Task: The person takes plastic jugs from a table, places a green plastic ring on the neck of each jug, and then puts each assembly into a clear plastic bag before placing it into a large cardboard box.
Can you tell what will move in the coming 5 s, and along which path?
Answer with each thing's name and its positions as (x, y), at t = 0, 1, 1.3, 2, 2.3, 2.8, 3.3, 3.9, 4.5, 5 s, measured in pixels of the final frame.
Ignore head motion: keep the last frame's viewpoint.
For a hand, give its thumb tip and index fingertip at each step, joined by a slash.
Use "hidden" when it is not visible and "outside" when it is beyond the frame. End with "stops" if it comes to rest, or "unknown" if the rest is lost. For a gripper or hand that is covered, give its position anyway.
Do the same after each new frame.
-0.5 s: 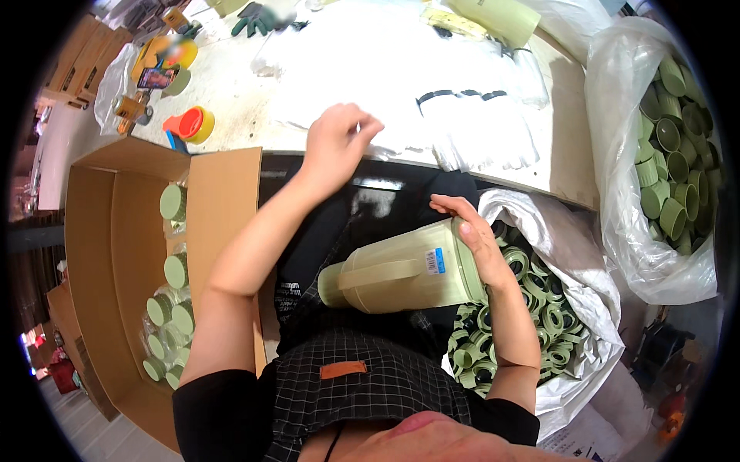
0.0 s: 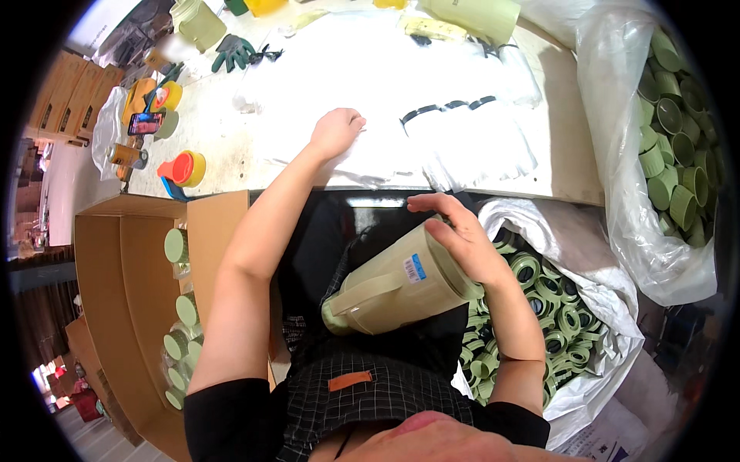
pale green jug with handle: (399, 284) (405, 279) (412, 277) (162, 272) (180, 295) (168, 302) stops
clear plastic bag: (341, 133) (442, 170) (441, 217) (150, 264) (184, 296) (170, 300) stops
pale green jug with handle: (480, 15) (480, 15) (480, 15) (480, 15) (480, 15) (480, 15) (480, 15) (420, 13) (406, 290) (393, 296)
left hand: (365, 120)/(359, 127) (410, 203)/(411, 189) (403, 278)/(410, 242) (180, 325)/(180, 316) (188, 305)/(193, 308) (198, 298)/(186, 290) (326, 273)/(324, 247) (321, 272)/(322, 248) (354, 243)/(362, 237) (351, 275)/(349, 269)
right hand: (429, 225)/(418, 202) (509, 208)/(509, 209) (468, 271)/(466, 252) (267, 379)/(226, 346) (318, 338)/(304, 321) (392, 201)/(390, 185) (522, 69)/(539, 64) (470, 39)/(468, 34) (452, 220)/(440, 204) (657, 206)/(673, 200)

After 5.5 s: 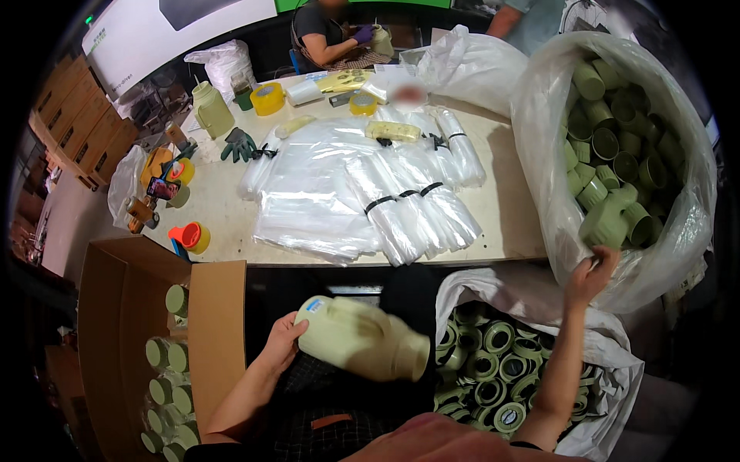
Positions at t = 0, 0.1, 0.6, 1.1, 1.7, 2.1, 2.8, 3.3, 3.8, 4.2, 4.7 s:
pale green jug with handle: (361, 338) (358, 323) (348, 347) (315, 299) (364, 321) (361, 332) (388, 341) (386, 344) (390, 342) (381, 345) (372, 344)
green cup-shaped cap: (605, 229) (550, 258) (389, 360) (385, 315) (315, 369) (305, 368) hidden hidden hidden hidden hidden
left hand: (307, 320)/(316, 317) (300, 314)/(311, 311) (299, 324)/(310, 321) (273, 306)/(273, 300) (351, 309)/(353, 285) (337, 330)/(342, 305) (365, 341)/(370, 316) (365, 348)/(365, 321) (359, 347)/(363, 321) (349, 340)/(344, 319) (334, 340)/(329, 318)
right hand: (586, 257)/(595, 240) (553, 276)/(571, 260) (411, 376)/(411, 329) (499, 307)/(475, 272) (418, 341)/(407, 316) (506, 337)/(502, 335) (434, 396)/(441, 388) (431, 398)/(437, 394) (418, 402)/(425, 397) (439, 385)/(454, 382) (469, 370)/(472, 367)

